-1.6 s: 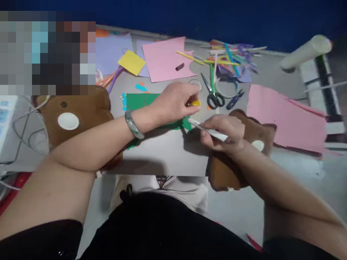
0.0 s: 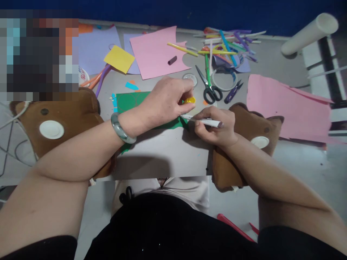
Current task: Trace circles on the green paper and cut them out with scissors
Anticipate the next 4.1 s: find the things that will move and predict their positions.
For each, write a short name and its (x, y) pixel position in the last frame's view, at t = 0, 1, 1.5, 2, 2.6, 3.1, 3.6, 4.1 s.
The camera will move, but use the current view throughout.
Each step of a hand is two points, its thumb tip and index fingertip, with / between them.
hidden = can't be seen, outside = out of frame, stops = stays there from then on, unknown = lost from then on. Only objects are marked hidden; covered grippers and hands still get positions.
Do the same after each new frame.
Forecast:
white marker pen: (202, 121) (205, 112) (222, 77) (175, 69) (162, 72) (163, 72) (177, 71) hidden
left hand: (191, 104)/(187, 106) (198, 104)/(187, 106) (193, 104)/(187, 105) (193, 103)/(186, 105) (191, 102)/(187, 106) stops
right hand: (195, 121)/(195, 122) (194, 112)/(194, 111) (199, 81)/(207, 85) (166, 86)/(171, 93) (175, 97)/(175, 95) (171, 100)/(178, 96) (175, 92)/(185, 94) unknown

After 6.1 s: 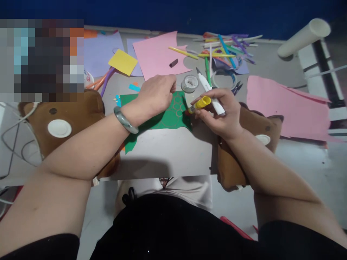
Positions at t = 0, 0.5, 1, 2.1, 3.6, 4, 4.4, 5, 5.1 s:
white marker pen: (210, 93) (209, 95) (208, 96) (212, 99) (232, 85) stops
left hand: (166, 96)/(171, 95) (165, 95)/(170, 93) (165, 94)/(170, 93) (196, 111)/(200, 110) (190, 112)/(193, 111) (190, 112)/(198, 111) (194, 111)/(199, 110) (194, 106)/(201, 97) (194, 107)/(202, 96)

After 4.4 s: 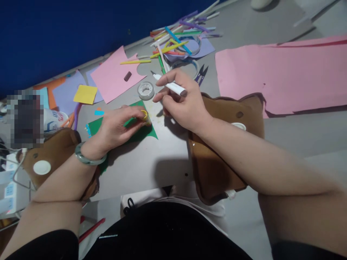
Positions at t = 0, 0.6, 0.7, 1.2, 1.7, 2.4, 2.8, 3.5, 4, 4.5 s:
white marker pen: (169, 84) (170, 84) (170, 84) (170, 84) (171, 85) (163, 91) (163, 92) (161, 93) (159, 95) (158, 95)
left hand: (143, 122)/(146, 120) (141, 117)/(141, 108) (143, 118)/(142, 107) (144, 119)/(145, 108) (147, 118)/(146, 108) (148, 117)/(147, 112) (146, 119)/(145, 111) (149, 120)/(146, 110) (152, 120)/(145, 113) (151, 116)/(145, 115)
right hand: (155, 93)/(155, 85) (153, 92)/(156, 85) (152, 92)/(156, 85) (152, 92)/(157, 85) (153, 97)/(158, 84) (150, 108)/(154, 94) (150, 107)/(153, 96) (146, 110)/(152, 97) (146, 112)/(150, 98) (150, 112)/(149, 100)

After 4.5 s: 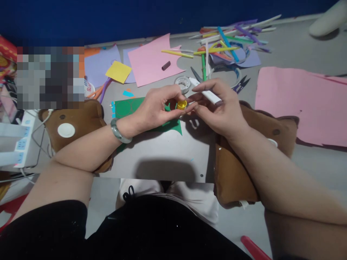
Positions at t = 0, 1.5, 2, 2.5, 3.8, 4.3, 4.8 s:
white marker pen: (205, 91) hidden (187, 135) (186, 135) (190, 133) (194, 131) (194, 127)
left hand: (192, 110)/(181, 108) (183, 112)/(183, 107) (186, 112)/(183, 107) stops

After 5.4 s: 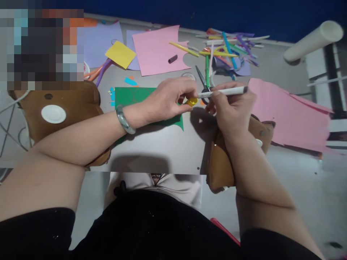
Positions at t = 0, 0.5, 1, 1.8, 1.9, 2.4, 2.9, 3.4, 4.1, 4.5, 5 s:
white marker pen: (222, 92) (204, 77) (200, 77) (202, 79) (203, 78) (203, 81) (222, 75) (227, 72) (228, 72) (231, 70) (232, 68)
yellow glue stick: (191, 103) (191, 102) (192, 101) (190, 103) (190, 102) (189, 102) (188, 103) (188, 103) (186, 103) (181, 94) (181, 91)
left hand: (193, 106)/(192, 103) (201, 111)/(190, 102) (195, 105)/(191, 100) (195, 110)/(190, 102) (195, 106)/(191, 100) (193, 107)/(188, 98) (196, 108)/(187, 97) (194, 106)/(187, 98) (190, 105)/(185, 96) (189, 90)/(183, 80) (191, 87)/(183, 77)
right hand: (207, 89)/(211, 92) (184, 80)/(193, 88) (180, 80)/(188, 89) (190, 81)/(194, 89) (191, 80)/(194, 88) (186, 81)/(197, 87) (220, 60)/(215, 78) (225, 59)/(217, 72) (226, 60)/(218, 72) (224, 60)/(216, 72) (236, 56)/(213, 65)

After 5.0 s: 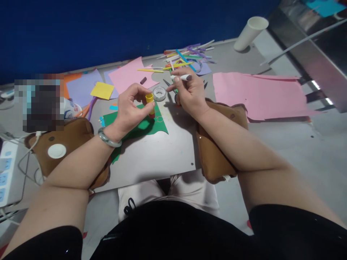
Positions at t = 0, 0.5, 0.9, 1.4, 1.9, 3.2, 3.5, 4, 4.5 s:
white marker pen: (181, 77) (180, 80) (180, 80) (186, 75) (189, 73) (182, 78) stops
yellow glue stick: (151, 105) (151, 105) (151, 104) (151, 104) (151, 106) (143, 97) (151, 108) (156, 116) (157, 116)
left hand: (157, 99)/(148, 95) (158, 99)/(148, 95) (159, 99)/(149, 95) (157, 100)/(149, 96) (156, 101)/(150, 96) (149, 90)/(134, 87) (158, 103)/(143, 97) (161, 117)/(155, 111) (161, 118)/(154, 112)
right hand: (175, 71)/(171, 79) (169, 77)/(169, 81) (165, 81)/(168, 79) (174, 78)/(182, 77) (179, 80)/(188, 72) (169, 87)/(178, 82) (168, 88)/(178, 83) (171, 90)/(175, 86) (174, 92)/(175, 86)

